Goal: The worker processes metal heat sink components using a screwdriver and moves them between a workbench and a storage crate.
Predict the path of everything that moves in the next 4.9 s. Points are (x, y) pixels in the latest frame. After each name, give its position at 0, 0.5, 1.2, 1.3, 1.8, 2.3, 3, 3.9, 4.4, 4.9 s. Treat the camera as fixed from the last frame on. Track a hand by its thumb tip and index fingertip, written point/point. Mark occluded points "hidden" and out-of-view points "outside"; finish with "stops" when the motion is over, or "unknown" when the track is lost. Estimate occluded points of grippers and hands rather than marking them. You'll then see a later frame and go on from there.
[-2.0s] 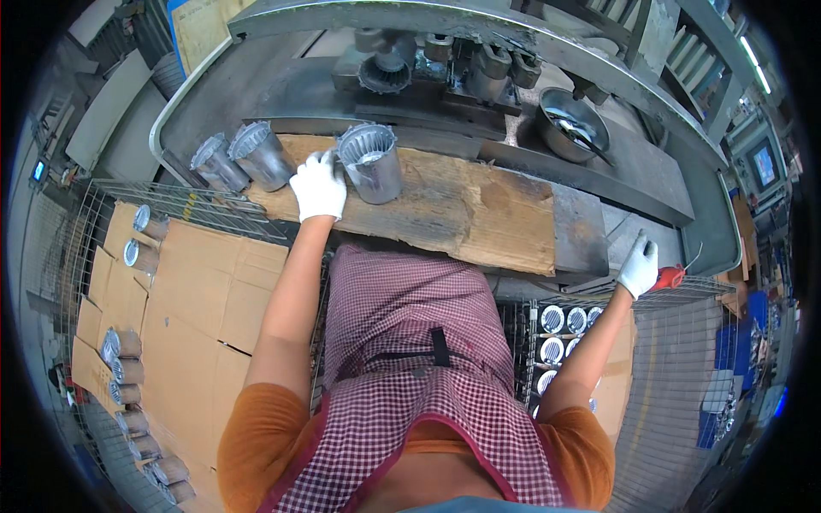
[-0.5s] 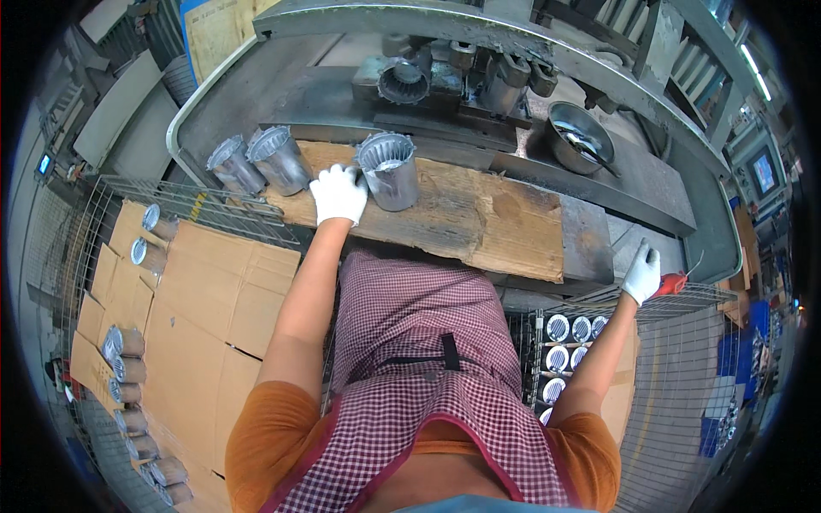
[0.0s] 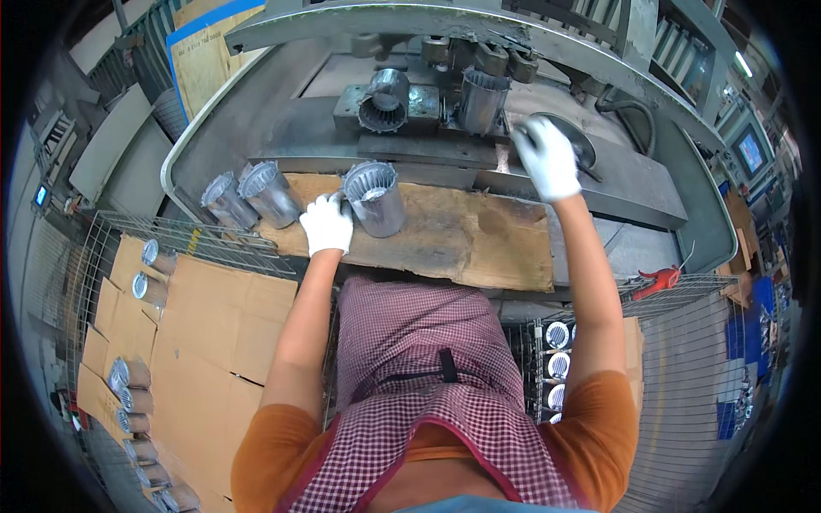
cylindrical metal heat sink: (482, 101) (483, 148) (456, 222) (456, 222) (456, 222) (456, 222) (456, 222) (509, 226) (516, 245) (507, 246)
cylindrical metal heat sink: (385, 103) (385, 103) (399, 97) (435, 100) (442, 91) (449, 110) stops
cylindrical metal heat sink: (375, 199) (375, 199) (375, 199) (375, 199) (375, 199) (355, 203) (348, 98) (344, 105) stops
red air blow gun: (659, 281) (659, 281) (659, 281) (659, 281) (659, 281) (659, 281) (659, 281) (612, 278) (536, 298) (535, 297)
left hand: (346, 207)/(337, 199) (324, 162)/(318, 151) (391, 107)/(377, 105) (432, 117)/(421, 106) (415, 130)/(383, 146) (345, 181)/(353, 180) (372, 110)/(354, 105) (516, 251)/(517, 209) (518, 274)/(530, 237) (507, 268)/(520, 236)
right hand: (517, 137)/(522, 127) (477, 133)/(488, 131) (465, 164)/(474, 158) (442, 144)/(457, 145) (433, 130)/(453, 131) (490, 149)/(500, 151) (628, 241)/(631, 248) (587, 288)/(600, 271) (516, 307)/(528, 287) (516, 305)/(533, 301)

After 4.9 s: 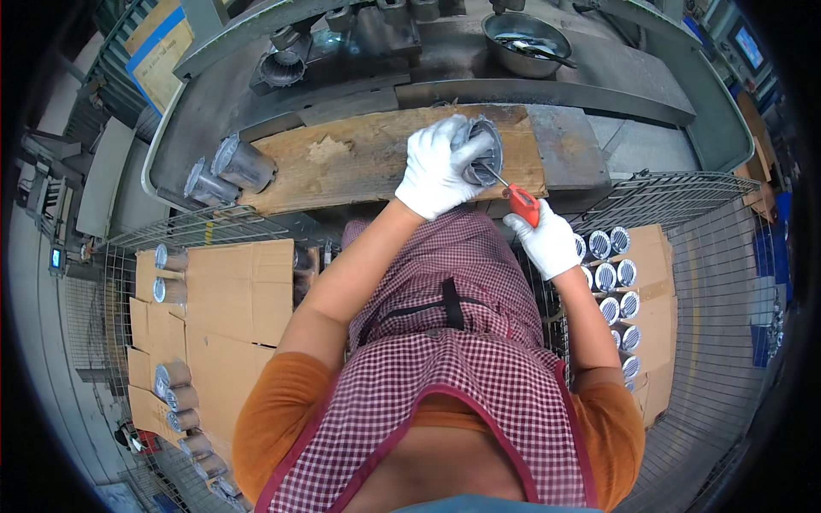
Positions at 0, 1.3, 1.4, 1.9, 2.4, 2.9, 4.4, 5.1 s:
cylindrical metal heat sink: (477, 153) (471, 150) (453, 134) (408, 144) (408, 144) (408, 144) (453, 189) (602, 282)
red air blow gun: (523, 205) (595, 180) (633, 165) (678, 175) stops
small dark-handled brush: (552, 56) (552, 56) (552, 56) (552, 56) (552, 56) (490, 20) (542, 53) (542, 53)
left hand: (487, 177)/(489, 139) (483, 175)/(484, 140) (475, 160)/(457, 124) (338, 132)/(313, 119) (346, 148)/(335, 151) (348, 147)/(336, 152) (449, 232)/(431, 209) (455, 171)/(444, 135)
right hand: (508, 218)/(530, 211) (581, 191)/(586, 182) (616, 163)/(625, 155) (666, 160)/(693, 168) (620, 122)/(631, 126) (504, 34)/(508, 25) (549, 176)/(558, 160) (621, 286)/(613, 277)

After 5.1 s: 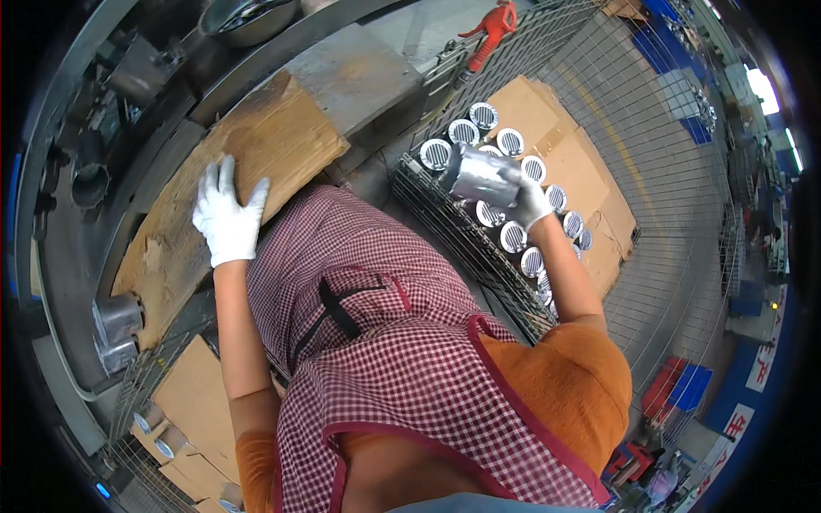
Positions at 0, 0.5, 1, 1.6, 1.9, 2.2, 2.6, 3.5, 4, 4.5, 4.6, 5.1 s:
cylindrical metal heat sink: (482, 176) (518, 103) (506, 123) (500, 131) (501, 119) (501, 114) (501, 110) hidden hidden hidden hidden hidden
left hand: (257, 184)/(225, 160) (242, 196)/(228, 180) (238, 200)/(226, 180) (235, 205)/(224, 184) (231, 207)/(221, 186) (232, 206)/(221, 187) (236, 204)/(226, 185) (203, 195)/(189, 186) (152, 228)/(132, 230) (161, 221)/(150, 223) stops
right hand: (505, 170)/(493, 162) (514, 98)/(539, 91) (501, 127)/(517, 118) (515, 134)/(519, 149) (508, 113)/(517, 121) (504, 110)/(517, 113) (494, 112)/(506, 108) (429, 7)/(433, 6) outside outside outside (407, 3)/outside

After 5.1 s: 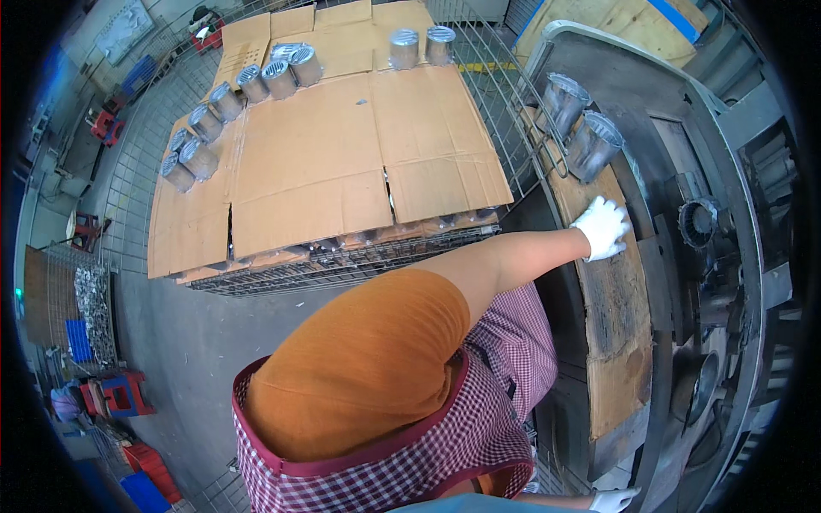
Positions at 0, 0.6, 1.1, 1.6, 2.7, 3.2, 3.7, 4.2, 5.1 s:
left hand: (626, 245)/(622, 229) (616, 230)/(630, 205) (613, 219)/(620, 197) (617, 224)/(630, 198) (610, 243)/(617, 220) (603, 246)/(611, 223) (620, 238)/(626, 215) (607, 247)/(612, 227) (614, 248)/(621, 226)
right hand: (635, 481)/(646, 476) (629, 475)/(629, 477) (637, 478)/(624, 476) (635, 477)/(626, 478) (623, 490)/(614, 492) stops

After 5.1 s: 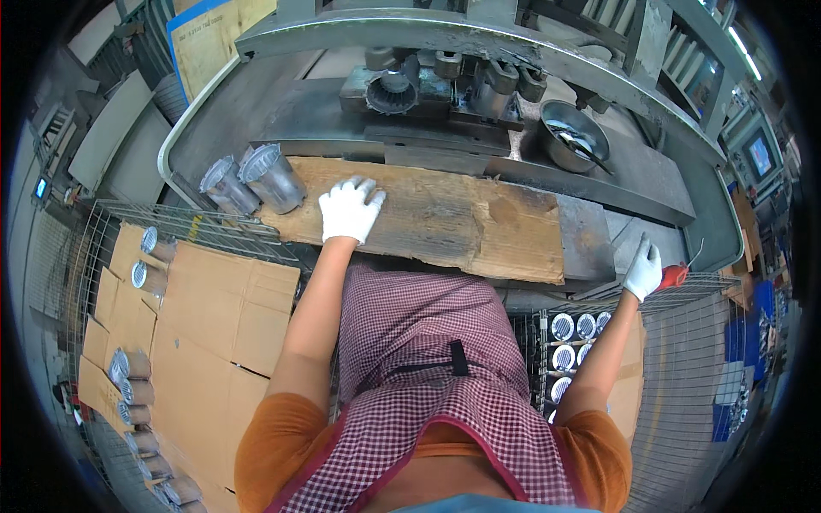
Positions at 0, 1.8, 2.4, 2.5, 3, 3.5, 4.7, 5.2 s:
cylindrical metal heat sink: (393, 87) (445, 88) (450, 77) (455, 77) (454, 76) (456, 76) (450, 86) (450, 86)
cylindrical metal heat sink: (272, 178) (272, 178) (272, 178) (272, 178) (272, 178) (278, 180) (346, 78) (343, 89)
left hand: (377, 190)/(363, 171) (438, 104)/(425, 99) (342, 89)/(332, 88) (293, 105)/(284, 107) (259, 143)/(251, 145) (293, 159)/(283, 146) (370, 80)/(351, 80) (382, 112)/(350, 99)
right hand: (645, 236)/(643, 246) (460, 141)/(479, 129) (441, 116)/(460, 115) (442, 116)/(461, 117) (447, 110)/(481, 81) (442, 115)/(478, 76) (617, 232)/(641, 211) (655, 246)/(682, 249)

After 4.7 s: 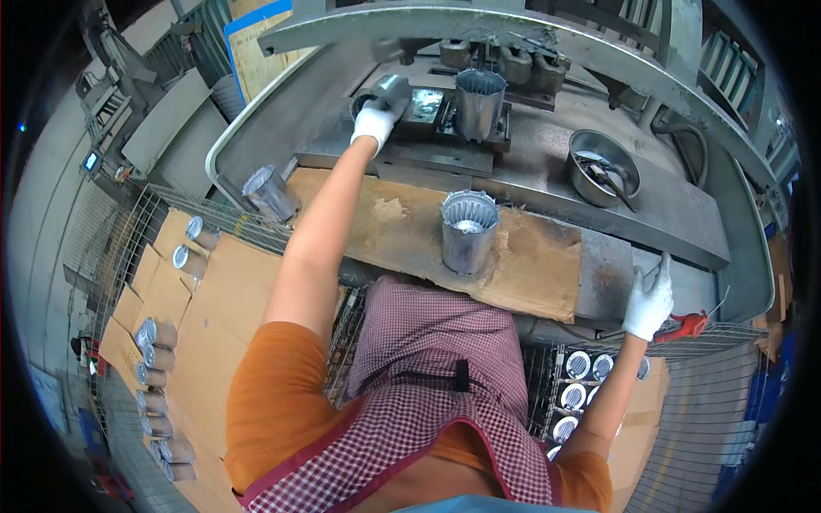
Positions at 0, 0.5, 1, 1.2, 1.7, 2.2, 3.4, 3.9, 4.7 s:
cylindrical metal heat sink: (468, 232) (468, 232) (527, 247) (529, 251) (515, 254) (509, 254) (458, 228) stops
red air blow gun: (688, 326) (684, 322) (618, 311) (576, 318) (551, 309) (542, 309) (688, 325) stops
left hand: (406, 103)/(391, 101) (415, 135)/(387, 120) (530, 272)/(538, 232) (534, 276)/(543, 239) (519, 273)/(520, 243) (510, 277)/(511, 246) (375, 165)/(352, 151) (388, 193)/(375, 178) (395, 201)/(383, 191)
right hand: (641, 274)/(668, 253) (678, 292)/(705, 299) (603, 319)/(616, 306) (558, 318)/(575, 300) (529, 317)/(549, 309) (520, 321)/(544, 312) (656, 273)/(655, 280) (653, 282)/(657, 284) (612, 186)/(621, 183)

